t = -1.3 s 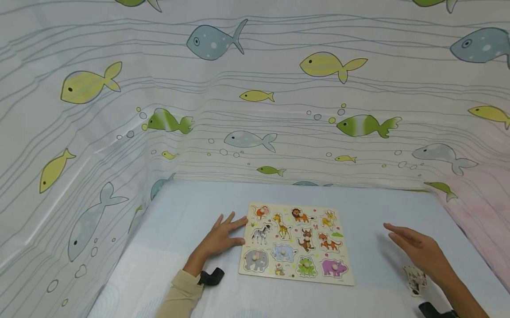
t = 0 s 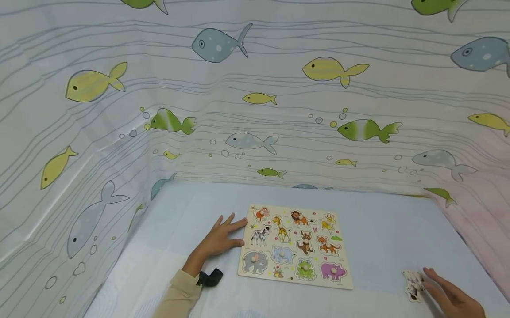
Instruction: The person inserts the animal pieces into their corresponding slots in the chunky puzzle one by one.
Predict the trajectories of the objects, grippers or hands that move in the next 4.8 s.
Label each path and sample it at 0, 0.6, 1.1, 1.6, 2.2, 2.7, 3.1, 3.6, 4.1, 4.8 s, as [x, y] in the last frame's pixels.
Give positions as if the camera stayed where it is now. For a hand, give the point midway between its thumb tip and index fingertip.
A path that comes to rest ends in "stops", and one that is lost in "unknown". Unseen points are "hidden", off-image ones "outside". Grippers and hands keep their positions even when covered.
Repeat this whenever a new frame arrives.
zebra puzzle piece: [414, 285] [412, 286] [411, 285] [413, 281] [410, 280] [410, 280] [404, 274] [369, 260] [317, 241] [273, 234]
right hand: [426, 281] [411, 283] [410, 282] [417, 279] [414, 277] [417, 279] [407, 270] [369, 257] [316, 241] [272, 229]

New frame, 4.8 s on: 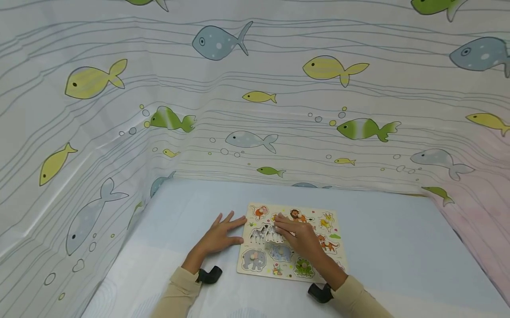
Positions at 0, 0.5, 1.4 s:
zebra puzzle piece: [273, 232] [258, 234] [257, 235]
right hand: [271, 228] [255, 228] [253, 229]

